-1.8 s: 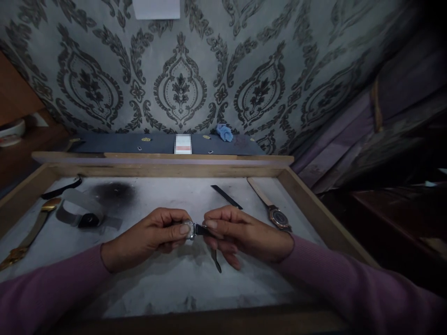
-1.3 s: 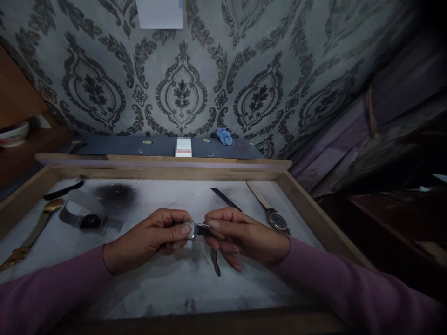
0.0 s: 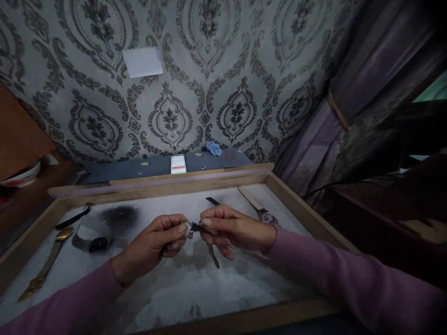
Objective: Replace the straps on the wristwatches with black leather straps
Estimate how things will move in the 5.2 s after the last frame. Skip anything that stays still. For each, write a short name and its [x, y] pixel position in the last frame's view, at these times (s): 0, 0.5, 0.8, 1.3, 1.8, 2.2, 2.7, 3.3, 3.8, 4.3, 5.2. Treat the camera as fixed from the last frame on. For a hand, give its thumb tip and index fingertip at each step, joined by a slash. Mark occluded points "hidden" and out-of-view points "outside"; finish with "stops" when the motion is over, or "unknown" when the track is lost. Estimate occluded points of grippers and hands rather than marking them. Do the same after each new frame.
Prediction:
small silver watch with black leather strap: [189, 229] [189, 233] [190, 238] [187, 241] [187, 246] [188, 246] [189, 248] [189, 248] [189, 246] [186, 239] [185, 236]
left hand: [190, 225]/[186, 236] [192, 228]/[187, 241] [193, 233]/[188, 245] [191, 238]/[186, 252] [194, 245]/[188, 258] [193, 245]/[185, 261] [192, 248]/[187, 262] [192, 247]/[187, 262] [195, 243]/[189, 257] [193, 250]/[192, 240] [189, 239]/[182, 253]
right hand: [202, 221]/[219, 232] [203, 225]/[214, 242] [203, 233]/[215, 249] [199, 236]/[214, 255] [193, 245]/[212, 256] [194, 247]/[214, 256] [196, 246]/[214, 259] [194, 248]/[214, 260] [196, 247]/[213, 255] [195, 230]/[212, 246] [201, 220]/[210, 232]

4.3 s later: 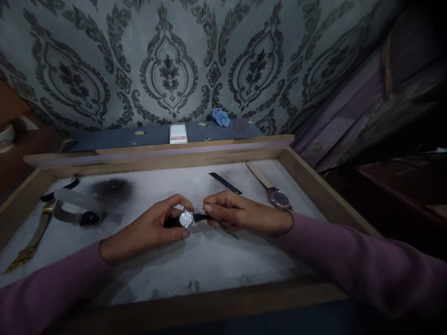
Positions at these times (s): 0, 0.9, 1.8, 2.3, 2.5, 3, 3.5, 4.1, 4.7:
small silver watch with black leather strap: [186, 219] [185, 214] [187, 222] [184, 221] [186, 219] [185, 218] [181, 212] [176, 211] [176, 214]
thin metal pin tool: hidden hidden [205, 214] hidden hidden hidden [199, 199] [200, 197] [200, 207]
left hand: [194, 231]/[194, 219] [190, 218]/[182, 232] [194, 227]/[184, 241] [189, 225]/[179, 238] [189, 225]/[189, 234] [190, 221]/[187, 236] [191, 216]/[184, 229] [187, 219]/[177, 229] [187, 223]/[178, 233]
right hand: [198, 210]/[216, 226] [205, 198]/[215, 211] [207, 213]/[210, 238] [203, 204]/[204, 212] [196, 212]/[191, 224] [198, 213]/[197, 229] [197, 200]/[198, 215] [201, 196]/[199, 211] [201, 205]/[201, 216]

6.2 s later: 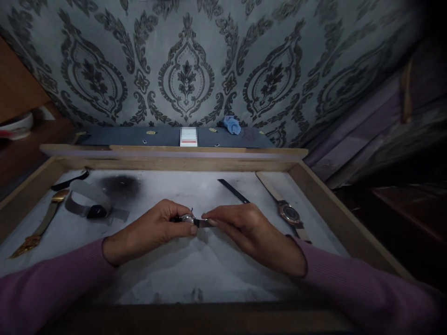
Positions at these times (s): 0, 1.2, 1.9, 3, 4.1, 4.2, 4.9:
small silver watch with black leather strap: [187, 219] [192, 224] [192, 225] [198, 233] [200, 235] stops
thin metal pin tool: [208, 221] hidden [207, 227] [207, 231] hidden hidden hidden
left hand: [200, 230]/[193, 238] [204, 233]/[196, 245] [201, 231]/[194, 242] [200, 238]/[199, 244] [198, 239]/[193, 247] [197, 238]/[191, 248] [194, 240]/[191, 250]
right hand: [210, 220]/[202, 227] [216, 229]/[223, 241] [210, 227]/[218, 236] [205, 234]/[209, 250] [207, 235]/[213, 253] [207, 236]/[213, 254] [205, 238]/[207, 255]

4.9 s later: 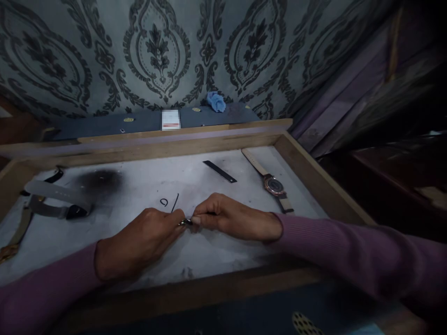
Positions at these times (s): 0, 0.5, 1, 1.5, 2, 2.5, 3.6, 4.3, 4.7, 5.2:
small silver watch with black leather strap: [184, 221] [181, 213] [179, 209] [179, 208] [179, 206] [177, 205] [180, 208] stops
left hand: [181, 224]/[179, 234] [184, 217]/[180, 232] [185, 213]/[183, 229] [185, 212]/[179, 226] [185, 210]/[178, 226] [185, 208]/[173, 225] [187, 211]/[177, 228] [187, 211]/[178, 227] [187, 213]/[179, 229] [189, 214]/[185, 230]
right hand: [190, 221]/[194, 236] [188, 212]/[195, 229] [188, 205]/[187, 210] [190, 199]/[193, 206] [189, 201]/[195, 210] [188, 201]/[190, 208] [195, 202]/[187, 209] [196, 202]/[186, 208] [196, 203]/[186, 208] [197, 203]/[188, 211]

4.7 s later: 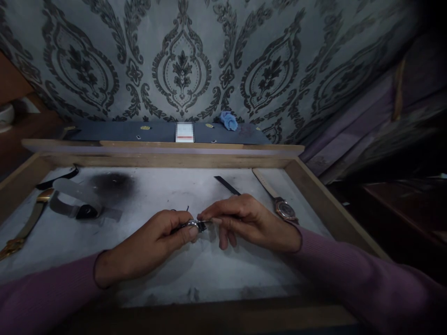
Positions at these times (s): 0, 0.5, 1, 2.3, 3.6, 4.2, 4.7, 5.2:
right hand: [213, 220]/[199, 223] [216, 221]/[202, 227] [216, 222]/[201, 227] [212, 225]/[204, 228] [211, 226]/[209, 236] [211, 227]/[209, 239] [211, 228]/[210, 242] [213, 227]/[218, 244]

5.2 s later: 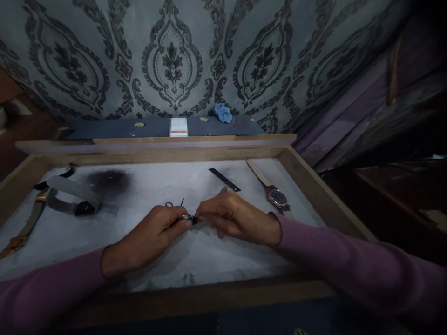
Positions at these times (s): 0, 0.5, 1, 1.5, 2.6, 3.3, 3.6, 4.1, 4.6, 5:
small silver watch with black leather strap: [188, 218] [188, 217] [187, 215] [183, 213] [181, 217] [181, 218] [180, 217] [181, 223] [178, 219] [179, 218]
thin metal pin tool: hidden hidden hidden [197, 210] [200, 217] [202, 219] [199, 216] [199, 223] [198, 218] [209, 216]
left hand: [193, 219]/[185, 236] [193, 220]/[184, 236] [192, 217]/[187, 232] [189, 217]/[181, 230] [187, 219]/[180, 234] [191, 216]/[179, 232] [190, 216]/[178, 232] [187, 223]/[174, 237] stops
right hand: [205, 216]/[210, 231] [206, 214]/[213, 231] [205, 209]/[202, 221] [205, 208]/[201, 216] [210, 208]/[197, 206] [218, 221]/[219, 217] [216, 214]/[213, 220] [218, 219]/[215, 229] [229, 196]/[219, 206] [221, 222]/[225, 221]

